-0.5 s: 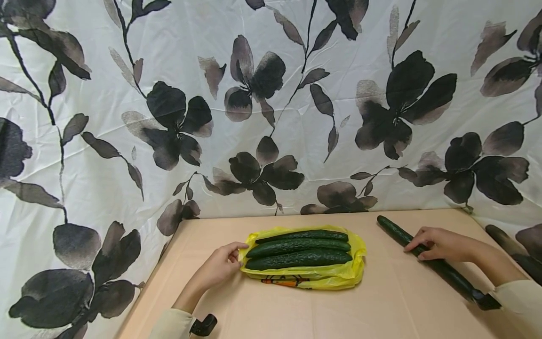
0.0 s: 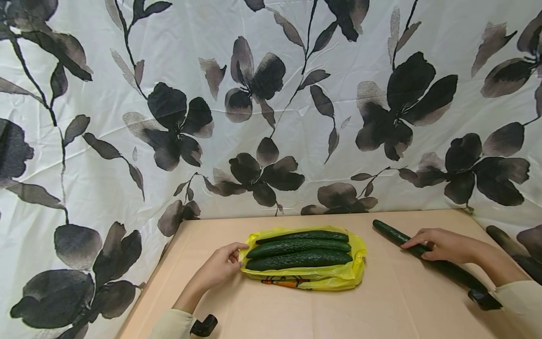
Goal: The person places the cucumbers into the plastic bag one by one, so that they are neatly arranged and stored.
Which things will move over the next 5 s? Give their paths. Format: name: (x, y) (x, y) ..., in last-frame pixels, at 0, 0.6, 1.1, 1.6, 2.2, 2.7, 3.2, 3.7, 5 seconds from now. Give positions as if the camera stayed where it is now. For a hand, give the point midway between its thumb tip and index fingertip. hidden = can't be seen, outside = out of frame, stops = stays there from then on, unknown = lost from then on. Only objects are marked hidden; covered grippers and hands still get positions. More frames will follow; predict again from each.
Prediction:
dark green cucumber: (431, 256) (422, 247) (407, 241) (389, 235) (371, 233) (357, 231) (345, 231) (334, 231) (307, 233)
right hand: (412, 256) (405, 248) (393, 243) (378, 239) (363, 238) (351, 237) (341, 236) (329, 235) (302, 238)

